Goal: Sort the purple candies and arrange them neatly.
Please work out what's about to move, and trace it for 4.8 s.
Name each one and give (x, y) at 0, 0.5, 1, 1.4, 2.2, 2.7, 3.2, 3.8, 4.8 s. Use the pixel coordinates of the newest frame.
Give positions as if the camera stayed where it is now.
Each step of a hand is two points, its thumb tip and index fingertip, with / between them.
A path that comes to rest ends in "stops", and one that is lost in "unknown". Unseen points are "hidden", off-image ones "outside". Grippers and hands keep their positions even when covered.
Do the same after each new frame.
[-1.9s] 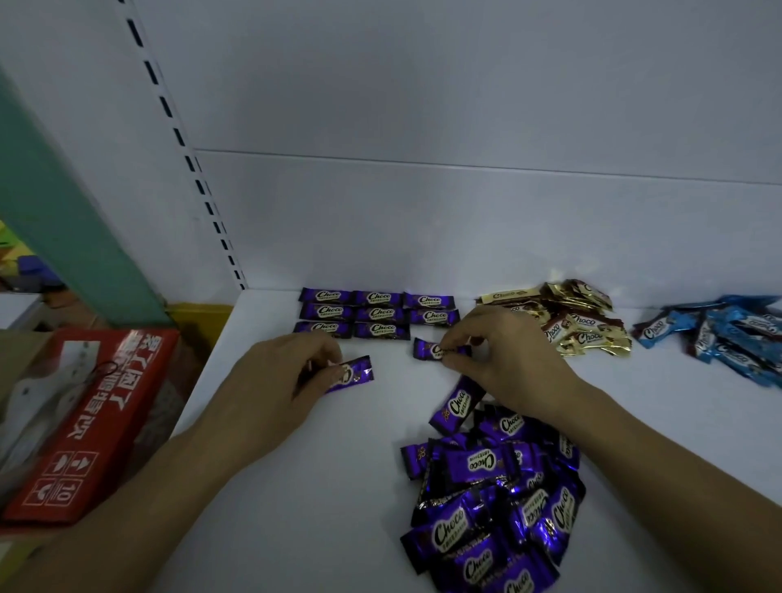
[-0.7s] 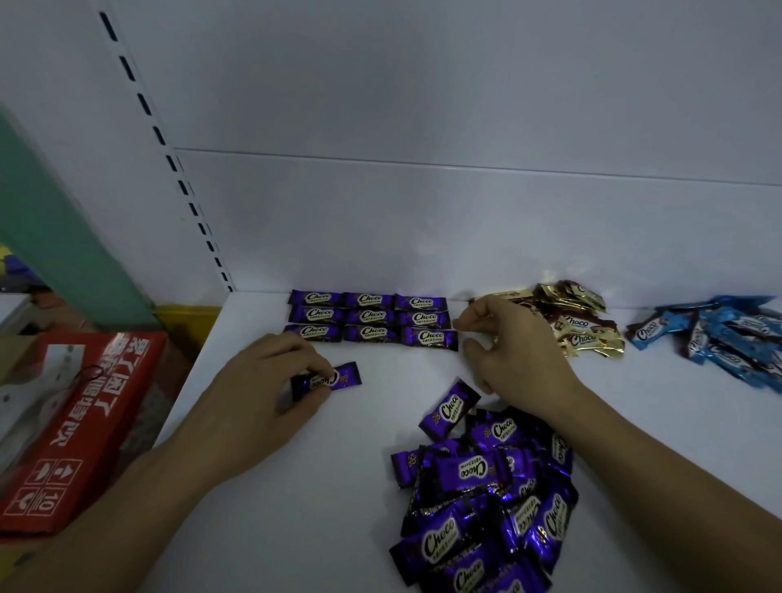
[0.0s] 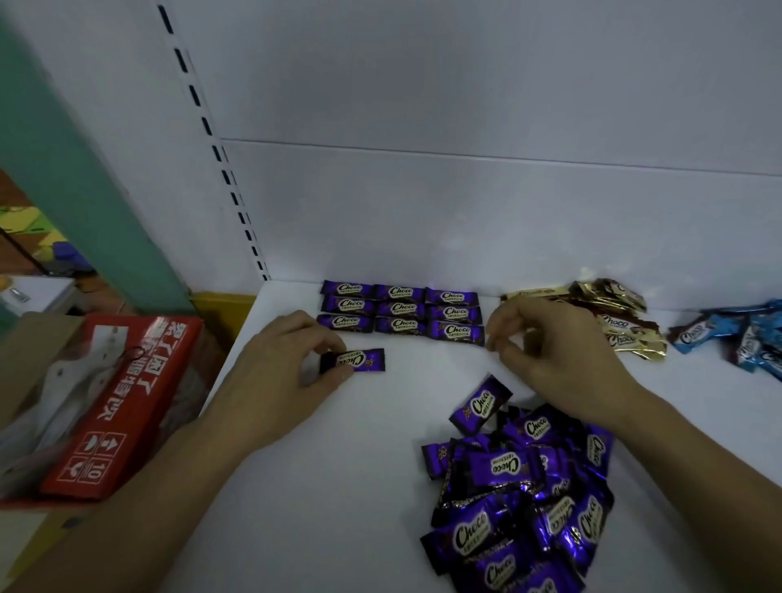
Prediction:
purple Choco candy: (352, 361) (348, 370) (350, 358) (342, 347) stops
purple Choco candy: (480, 403) (480, 407) (425, 372) (409, 356) (401, 345) stops
purple Choco candy: (503, 466) (503, 466) (503, 466) (503, 466) (503, 466) (536, 433) (516, 434) (510, 366) (460, 353)
purple Choco candy: (444, 457) (444, 457) (444, 457) (444, 457) (444, 457) (444, 457) (451, 436) (410, 398) (401, 407)
left hand: (351, 370)/(344, 353) (333, 362)/(341, 361) (342, 366)/(347, 357) (335, 356)/(339, 346) (333, 353)/(335, 342) (413, 435)/(426, 402) (460, 460)/(468, 431) (409, 392)/(424, 383) (400, 422)/(408, 390)
right hand: (494, 342)/(486, 336) (480, 416)/(450, 388) (426, 379)/(434, 376) (419, 360)/(413, 366) (421, 343)/(418, 338) (508, 468)/(478, 426) (515, 455)/(493, 422) (519, 371)/(506, 334) (471, 361)/(466, 353)

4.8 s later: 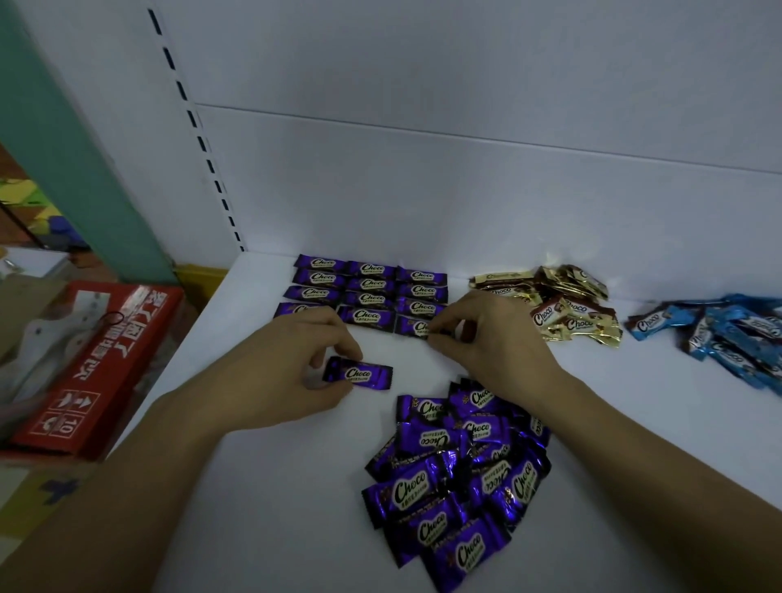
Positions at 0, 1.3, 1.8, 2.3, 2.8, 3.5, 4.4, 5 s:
purple Choco candy: (358, 374) (324, 367) (300, 358) (297, 342) (300, 332) stops
purple Choco candy: (480, 397) (422, 360) (385, 361) (374, 348) (367, 338) stops
purple Choco candy: hidden hidden hidden hidden hidden hidden (500, 443) (500, 386)
purple Choco candy: (433, 438) (433, 438) (433, 438) (433, 438) (433, 438) (433, 438) (426, 439) (402, 391)
left hand: (355, 387)/(366, 358) (320, 349)/(326, 352) (293, 368)/(301, 347) (287, 355)/(292, 347) (289, 344)/(293, 334) (292, 339)/(294, 329) (437, 455)/(443, 419) (407, 404)/(394, 406)
right hand: (430, 335)/(427, 327) (425, 376)/(411, 330) (392, 346)/(379, 344) (377, 353)/(373, 350) (371, 342)/(367, 340) (368, 339)/(368, 330) (494, 464)/(457, 406) (519, 369)/(503, 367)

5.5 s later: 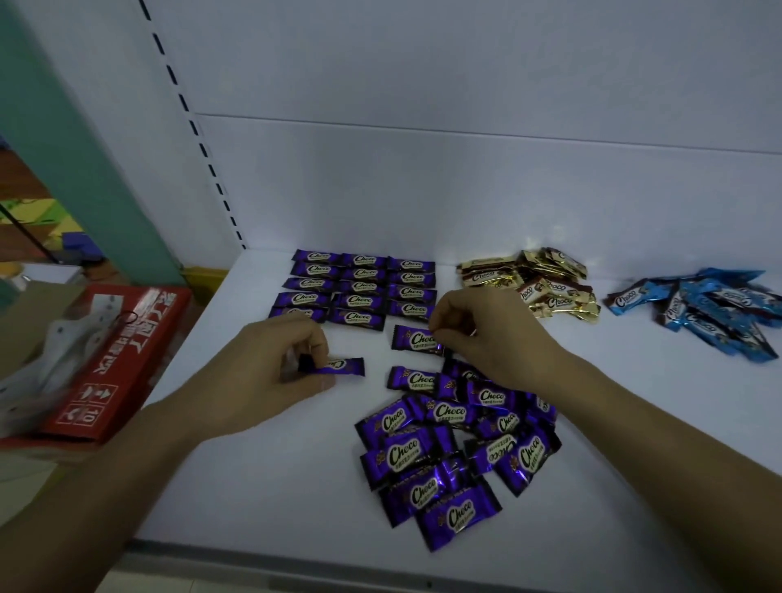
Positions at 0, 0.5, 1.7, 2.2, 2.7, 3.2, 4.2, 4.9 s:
purple Choco candy: (422, 340) (416, 332) (416, 329) (414, 329) (409, 327) stops
purple Choco candy: (332, 366) (333, 354) (332, 354) (332, 354) (332, 353) (323, 353) (302, 360) (293, 333)
purple Choco candy: (419, 381) (419, 381) (419, 381) (419, 381) (419, 381) (418, 384) (360, 346) (352, 335)
left hand: (332, 380)/(323, 368) (328, 367)/(327, 357) (284, 324)/(280, 311) (283, 322)/(277, 310) (325, 366)/(334, 351) (312, 368)/(322, 330) (287, 367)/(302, 354) (284, 343)/(291, 328)
right hand: (437, 330)/(430, 330) (423, 341)/(424, 337) (449, 323)/(437, 310) (449, 325)/(433, 311) (431, 333)/(420, 324) (413, 397)/(398, 360) (364, 355)/(353, 347) (357, 341)/(347, 336)

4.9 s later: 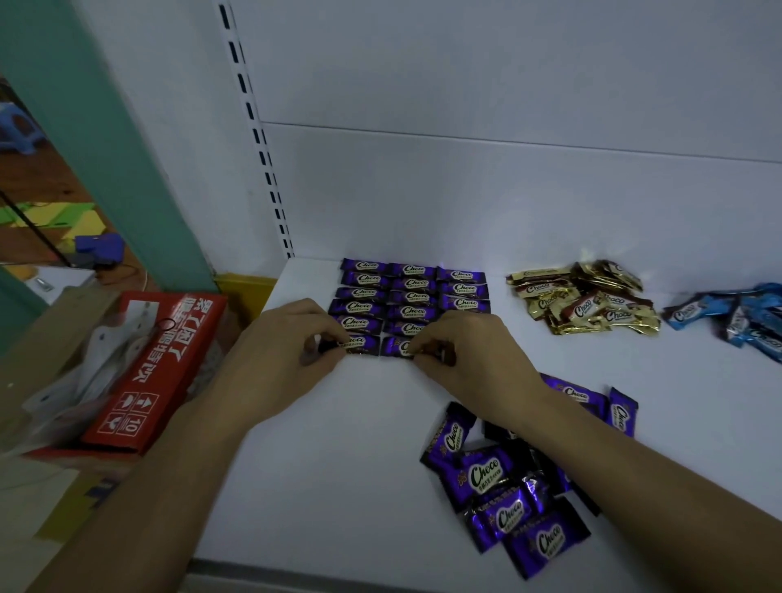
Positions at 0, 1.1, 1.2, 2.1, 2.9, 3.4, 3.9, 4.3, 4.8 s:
purple Choco candy: hidden (518, 429) (522, 433) (478, 363) (465, 355) stops
purple Choco candy: (450, 437) (450, 430) (454, 433) (420, 418) (416, 408) (417, 409) (372, 402) (349, 380) (342, 364)
purple Choco candy: (484, 474) (484, 474) (484, 474) (484, 474) (484, 474) (475, 467) (443, 409) (417, 381) (404, 368)
left hand: (344, 355)/(350, 339) (469, 435)/(455, 412) (473, 441)/(460, 415) (434, 436)/(436, 427) (427, 425)/(429, 398) (418, 435)/(419, 399) (364, 416)/(375, 395) (341, 393)/(347, 375) (334, 380)/(333, 359)
right hand: (418, 353)/(407, 348) (531, 458)/(495, 411) (537, 461)/(506, 418) (486, 374)/(478, 356) (479, 364)/(481, 359) (501, 448)/(462, 422) (452, 422)/(441, 390) (422, 390)/(427, 380) (414, 376)/(410, 367)

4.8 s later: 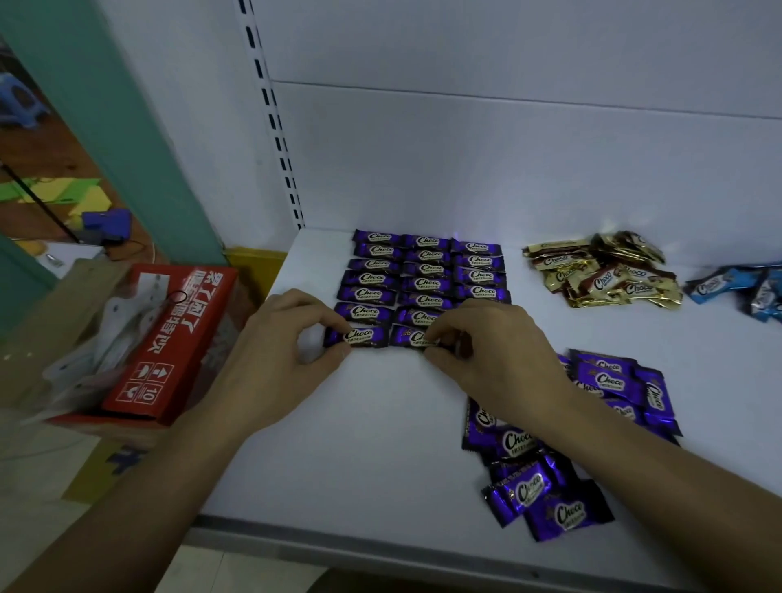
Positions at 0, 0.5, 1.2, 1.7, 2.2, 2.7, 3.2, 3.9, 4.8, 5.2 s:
purple Choco candy: (518, 440) (518, 440) (518, 440) (525, 441) (525, 441) (511, 398) (490, 353) stops
purple Choco candy: (483, 421) (483, 421) (483, 421) (478, 408) (450, 410) (428, 398) (423, 399) (440, 391) (419, 414) (351, 392)
purple Choco candy: hidden hidden hidden hidden hidden hidden hidden (565, 365) (560, 366) (445, 403)
left hand: (349, 350)/(348, 329) (348, 345)/(348, 324) (415, 394)/(424, 370) (503, 423)/(482, 401) (445, 396)/(453, 394) (427, 419)/(431, 391) (420, 415)/(424, 386) (443, 405)/(456, 374) (412, 431)/(428, 391) (337, 404)/(357, 392)
right hand: (429, 347)/(425, 338) (429, 344)/(426, 333) (505, 380)/(480, 366) (545, 446)/(534, 429) (535, 454)/(516, 422) (522, 417)/(520, 391) (500, 361)/(498, 361) (559, 372)/(553, 351) (549, 357)/(557, 347) (467, 417)/(460, 402)

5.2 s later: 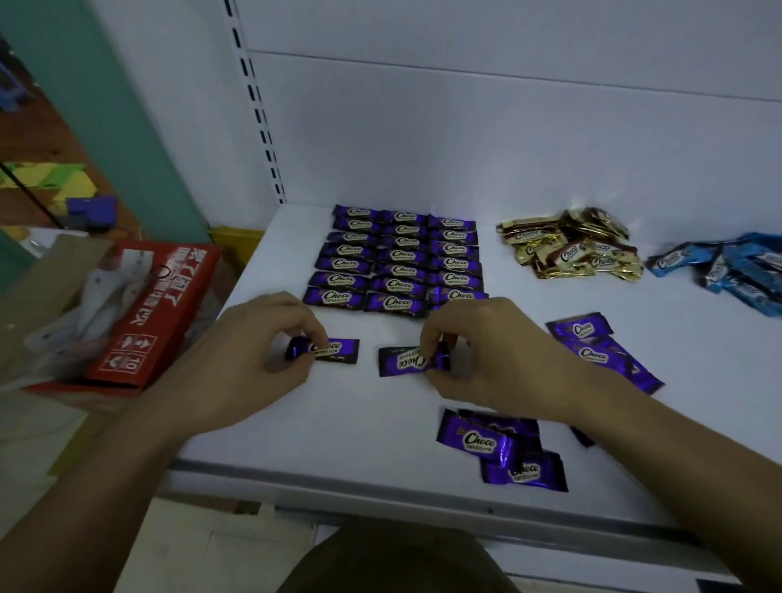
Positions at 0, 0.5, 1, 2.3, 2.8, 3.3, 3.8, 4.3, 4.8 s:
purple Choco candy: (324, 350) (323, 340) (328, 322) stops
purple Choco candy: (412, 359) (405, 359) (391, 340) (394, 325) stops
purple Choco candy: (524, 472) (524, 472) (524, 472) (524, 472) (524, 472) (522, 462) (501, 373) (478, 360) (461, 338)
purple Choco candy: (478, 440) (478, 440) (478, 440) (478, 440) (477, 441) (454, 415) (415, 389) (400, 382) (398, 381)
left hand: (311, 362)/(329, 349) (315, 352)/(327, 335) (318, 335)/(324, 318) (315, 329)/(318, 314) (484, 467)/(495, 416) (477, 423)/(479, 410) (416, 381)/(413, 381) (411, 405)/(408, 369) (396, 406)/(399, 366)
right hand: (432, 373)/(426, 358) (406, 362)/(388, 345) (404, 360)/(386, 353) (413, 329)/(411, 309) (532, 426)/(510, 389) (534, 472)/(512, 443) (507, 361)/(495, 354) (484, 368)/(475, 351) (465, 343)/(458, 330)

